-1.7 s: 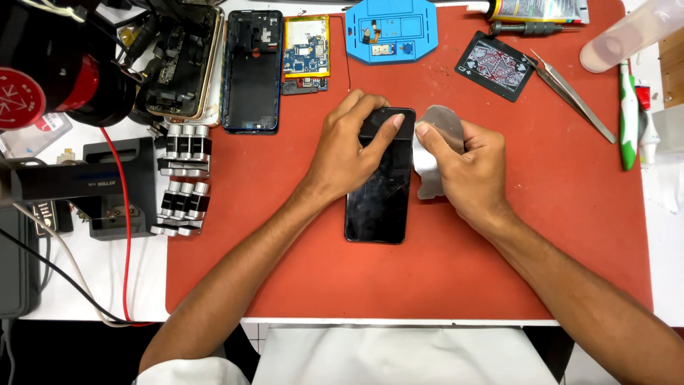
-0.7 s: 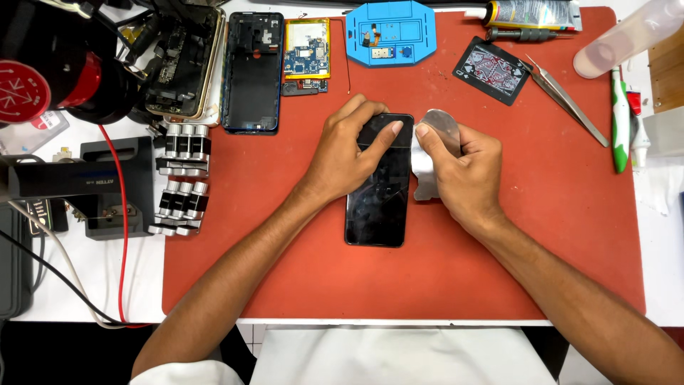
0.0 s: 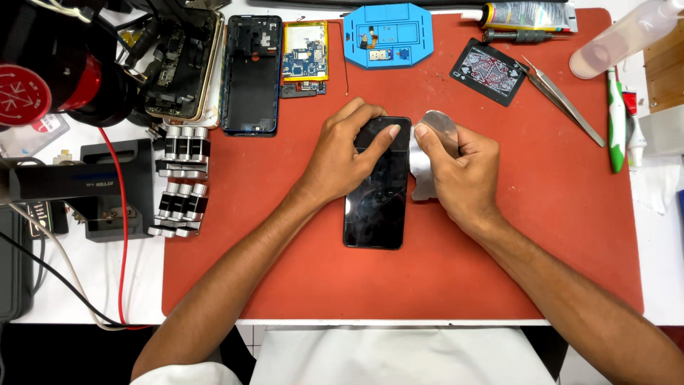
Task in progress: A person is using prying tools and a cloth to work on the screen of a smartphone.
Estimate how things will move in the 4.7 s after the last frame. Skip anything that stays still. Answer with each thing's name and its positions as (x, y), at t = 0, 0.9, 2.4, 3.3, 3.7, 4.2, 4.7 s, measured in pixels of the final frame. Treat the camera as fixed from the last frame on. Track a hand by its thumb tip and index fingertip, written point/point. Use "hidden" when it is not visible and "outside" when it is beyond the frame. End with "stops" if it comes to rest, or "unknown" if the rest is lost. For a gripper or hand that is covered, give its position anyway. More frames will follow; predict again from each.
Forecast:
right hand: (412, 128)/(424, 166) (415, 130)/(421, 161) (422, 124)/(428, 156) (420, 129)/(430, 150) (417, 133)/(426, 152) (416, 130)/(423, 152) (410, 118)/(421, 157)

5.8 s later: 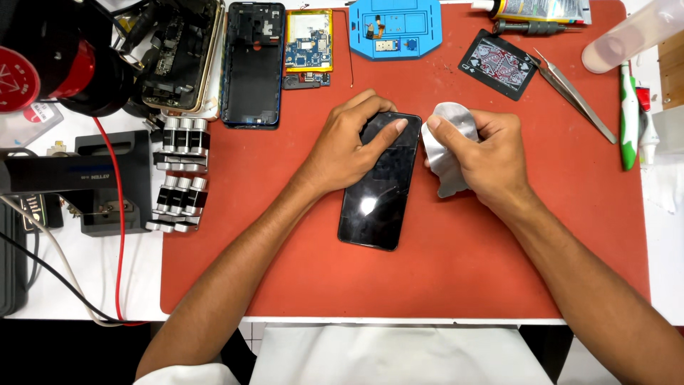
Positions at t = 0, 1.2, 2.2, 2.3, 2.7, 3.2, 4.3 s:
black smartphone: (379, 181) (382, 183) (379, 186) (379, 186) (372, 189) (364, 193) (358, 198)
left hand: (402, 121)/(398, 116) (400, 124)/(402, 120) (403, 128)/(406, 123) (402, 129)/(406, 124) (402, 133)/(404, 130) (403, 140)/(406, 137) (406, 151)/(405, 148)
right hand: (426, 118)/(441, 148) (424, 111)/(428, 147) (426, 107)/(427, 143) (424, 106)/(426, 143) (424, 109)/(426, 143) (417, 124)/(417, 135) (412, 124)/(421, 147)

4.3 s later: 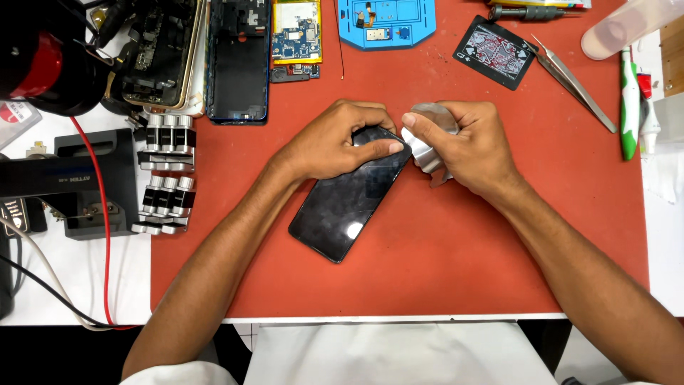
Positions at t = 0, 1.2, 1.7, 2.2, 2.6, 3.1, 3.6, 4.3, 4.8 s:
black smartphone: (351, 195) (349, 188) (346, 177) (335, 141) (336, 141) (336, 145) (339, 148) (342, 154) (343, 157)
thin flat metal prying tool: (432, 142) (433, 147) (446, 137) (440, 156) (437, 160) (435, 160) (432, 156) stops
left hand: (400, 145)/(398, 142) (411, 170)/(402, 119) (394, 178)/(363, 129) (381, 162)/(380, 82) (384, 163)/(383, 84) (383, 169)/(389, 100) (385, 173)/(393, 109) (387, 181)/(399, 118) (388, 184)/(400, 122)
right hand: (406, 117)/(415, 141) (410, 117)/(423, 142) (428, 100)/(431, 131) (414, 128)/(429, 161) (409, 132)/(420, 162) (410, 129)/(423, 159) (409, 129)/(422, 160) (413, 120)/(449, 153) (414, 118)/(449, 154)

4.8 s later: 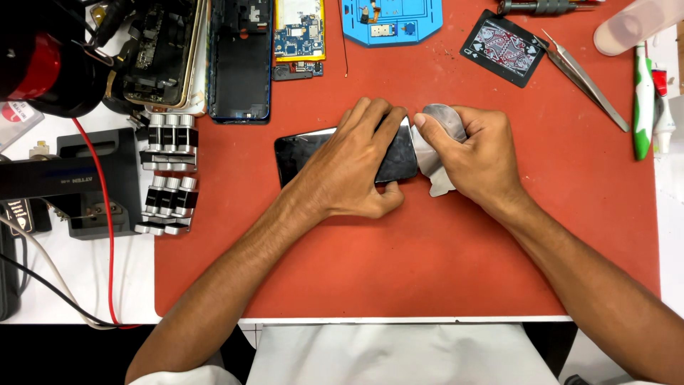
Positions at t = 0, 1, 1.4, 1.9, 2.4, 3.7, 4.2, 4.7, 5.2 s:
thin flat metal prying tool: (437, 150) (436, 143) (435, 140) (435, 135) (435, 132) (441, 150) stops
left hand: (392, 183)/(404, 119) (387, 190)/(414, 115) (387, 188)/(415, 110) (386, 191)/(412, 115) (389, 197)/(418, 116) (386, 175)/(407, 90) (384, 173)/(407, 90) (387, 172)/(406, 90) (393, 171)/(406, 89)
right hand: (419, 115)/(454, 152) (419, 107)/(454, 147) (415, 102)/(449, 145) (417, 98)/(431, 138) (417, 93)/(432, 133) (416, 119)/(424, 151) (415, 120)/(422, 150) (416, 115)/(432, 149) (417, 119)/(425, 149)

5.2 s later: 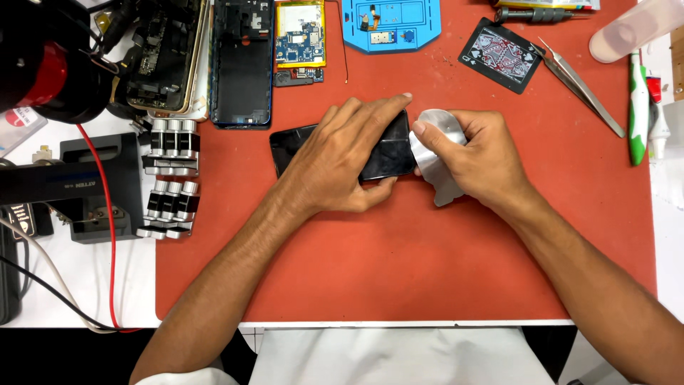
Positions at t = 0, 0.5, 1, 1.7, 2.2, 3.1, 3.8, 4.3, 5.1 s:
black smartphone: (342, 151) (344, 151) (344, 155) (351, 174) (351, 181) (357, 183) (355, 177) stops
thin flat metal prying tool: (438, 156) (437, 155) (436, 153) (442, 148) (440, 156) (440, 138) (455, 151) (465, 135) (493, 119)
left hand: (393, 176)/(405, 96) (392, 179)/(404, 100) (391, 179)/(398, 124) (397, 202)/(404, 144) (392, 220)/(393, 181) (395, 227)/(403, 187) (395, 221)/(404, 166) (398, 220)/(407, 163) (404, 212)/(418, 153)
right hand: (416, 126)/(424, 155) (419, 118)/(447, 156) (420, 117)/(436, 156) (426, 108)/(461, 143) (413, 128)/(424, 153) (418, 99)/(447, 135) (420, 160)/(430, 139) (437, 142)/(456, 130) (452, 119)/(479, 101)

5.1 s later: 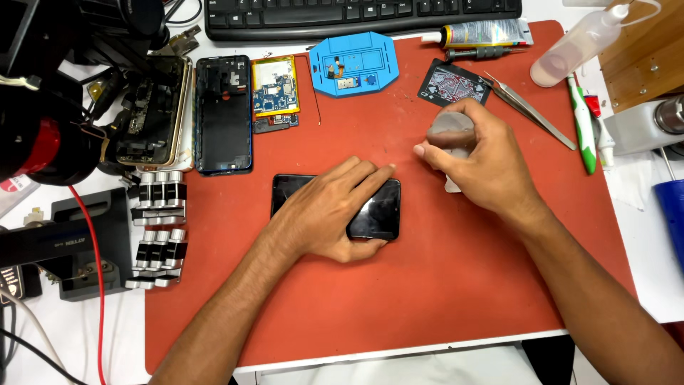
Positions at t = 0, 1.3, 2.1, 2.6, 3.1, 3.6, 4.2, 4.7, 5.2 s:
black smartphone: (336, 207) (330, 213) (365, 185) (376, 177) (373, 172) (373, 172) (381, 163) (356, 134) (356, 135)
thin flat metal prying tool: (452, 147) (425, 181) (455, 158) (458, 152) (452, 152) (451, 155) (466, 140) (451, 153) (411, 157)
left hand: (384, 239)/(389, 183) (391, 177)/(391, 175) (373, 213)/(375, 149) (384, 212)/(373, 141) (383, 205)/(373, 138) (387, 202)/(376, 131) (373, 217)/(373, 129) (354, 176)/(300, 77) (355, 169)/(318, 86)
right hand: (416, 149)/(438, 132) (394, 197)/(400, 171) (419, 162)/(431, 140) (434, 135)/(434, 130) (426, 137)/(432, 128) (415, 158)/(432, 147) (438, 137)/(454, 133) (423, 143)/(439, 138) (426, 147)/(417, 143)

